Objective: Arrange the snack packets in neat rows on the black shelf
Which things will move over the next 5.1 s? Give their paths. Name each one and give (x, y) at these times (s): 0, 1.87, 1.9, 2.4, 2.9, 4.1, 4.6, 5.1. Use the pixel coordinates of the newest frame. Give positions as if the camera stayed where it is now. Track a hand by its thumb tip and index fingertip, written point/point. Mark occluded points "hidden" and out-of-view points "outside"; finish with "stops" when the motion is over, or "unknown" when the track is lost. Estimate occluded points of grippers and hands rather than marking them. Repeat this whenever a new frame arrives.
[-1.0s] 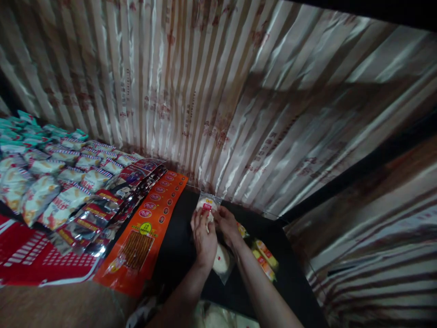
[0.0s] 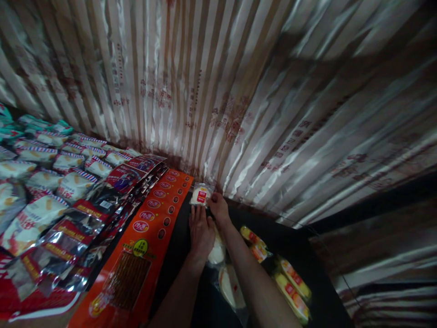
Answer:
large orange snack stick packet: (140, 248) (145, 241) (145, 240) (141, 239) (146, 238) (148, 234) (144, 238) (144, 238)
left hand: (209, 218)/(206, 207) (146, 240)/(150, 220) (146, 240)/(150, 220) (147, 242)/(151, 221) (154, 236)/(159, 218) (157, 238)/(160, 218) (158, 240)/(159, 217) (156, 237)/(157, 217)
right hand: (208, 199)/(210, 194) (176, 246)/(172, 230) (176, 246)/(172, 230) (169, 245)/(172, 230) (186, 209)/(183, 202) (183, 191)/(184, 187) (179, 253)/(177, 239) (169, 270)/(167, 249)

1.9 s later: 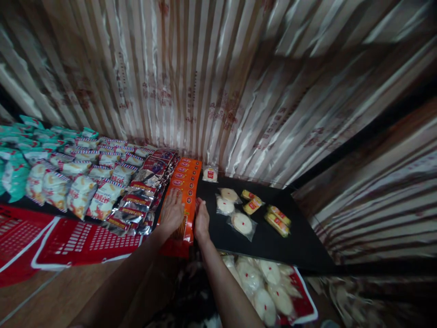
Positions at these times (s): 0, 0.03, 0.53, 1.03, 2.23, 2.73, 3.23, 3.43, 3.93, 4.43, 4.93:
right hand: (204, 203)/(197, 197) (204, 203)/(197, 197) (199, 202)/(197, 198) (204, 181)/(200, 180) (201, 170)/(199, 168) (207, 206)/(201, 202) (203, 215)/(196, 208) (201, 216)/(196, 209) (199, 216)/(196, 208) (201, 217)/(195, 209) (202, 227)/(195, 218)

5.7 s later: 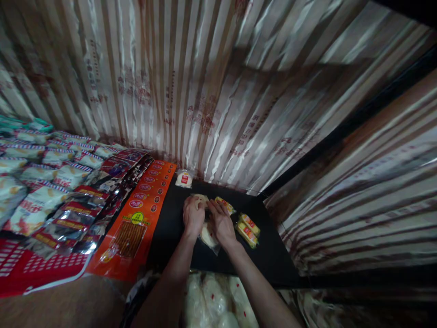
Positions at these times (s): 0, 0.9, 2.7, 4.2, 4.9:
round white cake packet with red label: (200, 200) (200, 193) (179, 181) stops
round white cake packet with red label: (194, 213) (194, 213) (194, 213) (195, 206) (185, 193)
left hand: (199, 204)/(199, 198) (193, 196)/(192, 186) unknown
right hand: (213, 215)/(205, 203) (208, 188)/(204, 187) (185, 183)/(185, 183) (195, 212)/(194, 203) (193, 190)/(194, 191)

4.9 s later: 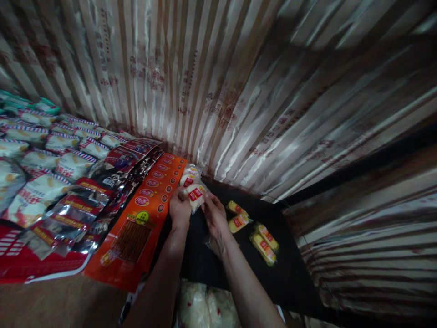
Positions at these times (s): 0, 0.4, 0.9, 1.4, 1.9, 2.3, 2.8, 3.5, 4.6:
round white cake packet with red label: (195, 196) (189, 195) (187, 191) stops
round white cake packet with red label: (213, 244) (213, 244) (213, 244) (213, 237) (225, 269) (232, 282) (211, 296) outside (183, 204)
left hand: (186, 195)/(184, 186) (187, 198)/(184, 190) (190, 198)/(188, 189) (195, 201)/(196, 194) (224, 237)/(226, 230) (207, 243)/(207, 236) (196, 255)/(189, 232) (187, 285)/(190, 269) (184, 233)/(187, 213)
right hand: (206, 195)/(207, 194) (198, 193)/(200, 193) (195, 188)/(196, 187) (216, 218)/(214, 209) (212, 270)/(209, 254) (226, 268)/(220, 251) (227, 283)/(221, 270) (196, 299)/(197, 263) (191, 200)/(192, 198)

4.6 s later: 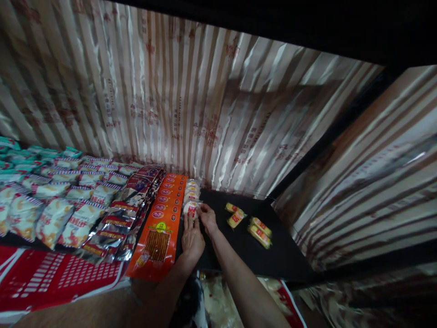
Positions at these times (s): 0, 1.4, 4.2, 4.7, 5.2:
left hand: (196, 233)/(196, 218) outside unknown
right hand: (197, 207)/(197, 206) outside outside outside outside

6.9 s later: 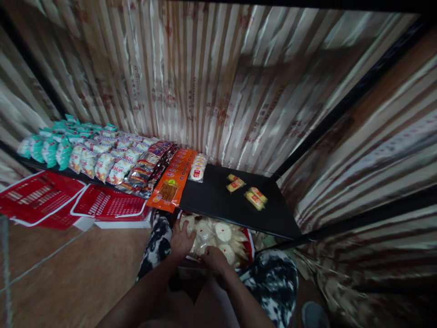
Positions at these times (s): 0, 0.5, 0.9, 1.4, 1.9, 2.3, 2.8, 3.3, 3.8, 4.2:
round white cake packet with red label: (187, 224) (186, 223) (194, 220) (205, 225) (207, 218) (203, 189) (196, 178) stops
left hand: (192, 230)/(187, 220) (184, 230)/(185, 220) (188, 221)/(187, 215) (200, 222)/(202, 215) (201, 210)/(203, 201) (197, 201)/(200, 191) (195, 190)/(198, 181) (195, 190)/(198, 180) (194, 226)/(196, 222) (191, 230)/(188, 224)
right hand: (205, 254)/(204, 255) (204, 255)/(204, 261) (207, 244)/(209, 252) (212, 223)/(214, 208) (208, 217)/(206, 217) (207, 189)/(206, 194) (201, 178)/(202, 178) (203, 179)/(205, 178) (201, 221)/(196, 222) (196, 226)/(191, 224)

